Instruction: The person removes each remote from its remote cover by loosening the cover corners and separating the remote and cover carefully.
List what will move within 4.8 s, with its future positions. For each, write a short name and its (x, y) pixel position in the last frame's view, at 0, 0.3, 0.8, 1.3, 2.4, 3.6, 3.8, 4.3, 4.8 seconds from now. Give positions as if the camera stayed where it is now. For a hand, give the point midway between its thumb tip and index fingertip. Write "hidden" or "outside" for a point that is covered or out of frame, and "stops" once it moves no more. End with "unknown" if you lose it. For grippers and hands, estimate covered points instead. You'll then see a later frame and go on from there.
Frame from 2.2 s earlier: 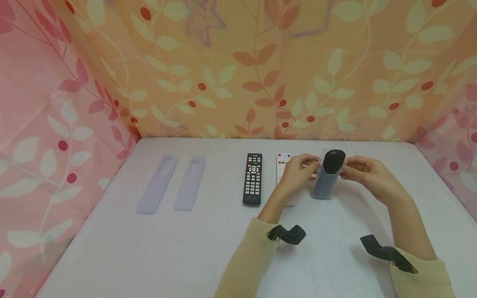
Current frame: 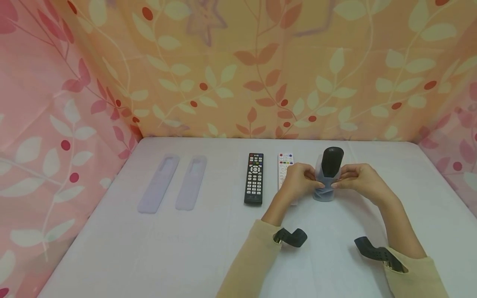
left hand: (321, 182) (322, 181) (323, 174) (324, 170) (320, 166) (323, 173) (321, 175) (314, 179) (310, 177)
right hand: (335, 181) (336, 177) (340, 169) (345, 164) (348, 158) (348, 165) stops

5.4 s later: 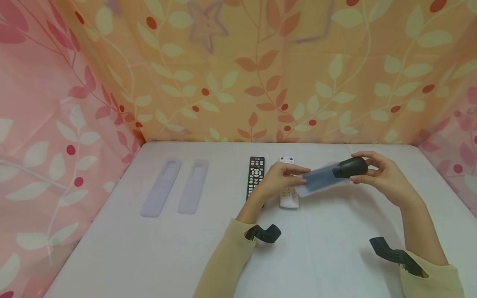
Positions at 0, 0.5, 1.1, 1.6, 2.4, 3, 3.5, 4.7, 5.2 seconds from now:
rounded black remote: (337, 174) (336, 173) (337, 173) (339, 173) (343, 171) (345, 170) (347, 169) (349, 168) (352, 168)
translucent silicone remote cover: (320, 180) (319, 179) (317, 179) (315, 180) (312, 179) (311, 178) (309, 177) stops
left hand: (308, 177) (306, 176) (305, 176) (302, 176) (300, 174) (297, 174) (296, 173) stops
right hand: (351, 169) (351, 169) (353, 169) (355, 169) (360, 168) (362, 167) (365, 165) (368, 165) (370, 164)

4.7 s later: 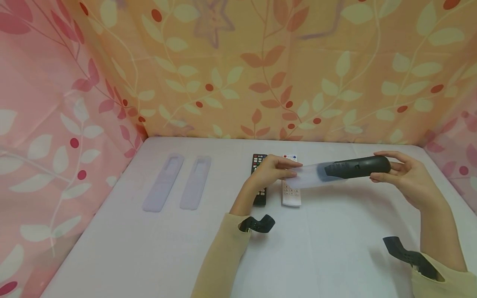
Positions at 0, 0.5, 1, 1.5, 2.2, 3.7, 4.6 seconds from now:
rounded black remote: (354, 168) (356, 167) (357, 167) (359, 167) (350, 166) (361, 157) (364, 157)
translucent silicone remote cover: (312, 175) (311, 175) (310, 175) (311, 176) (305, 187) (304, 183) (281, 177)
left hand: (299, 171) (297, 171) (297, 171) (300, 173) (308, 175) (304, 173) (280, 167)
right hand: (373, 165) (375, 164) (377, 164) (377, 163) (368, 159) (385, 151) (385, 149)

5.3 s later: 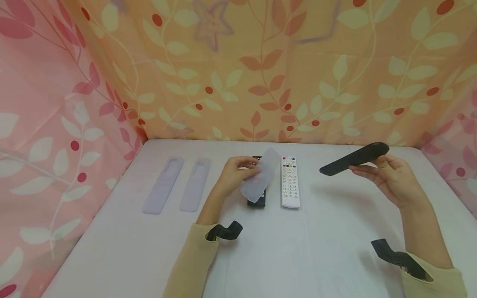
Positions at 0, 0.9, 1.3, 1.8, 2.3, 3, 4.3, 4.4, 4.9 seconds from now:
rounded black remote: (355, 158) (353, 159) (351, 164) (343, 167) (337, 168) (331, 172) (321, 181) stops
translucent silicone remote cover: (261, 175) (242, 179) (238, 180) (233, 181) (230, 180) (228, 181) stops
left hand: (259, 168) (240, 170) (235, 171) (230, 172) (227, 172) (225, 172) (217, 177) stops
right hand: (369, 158) (377, 151) (365, 156) (352, 164) (343, 165) (336, 167) (324, 178) stops

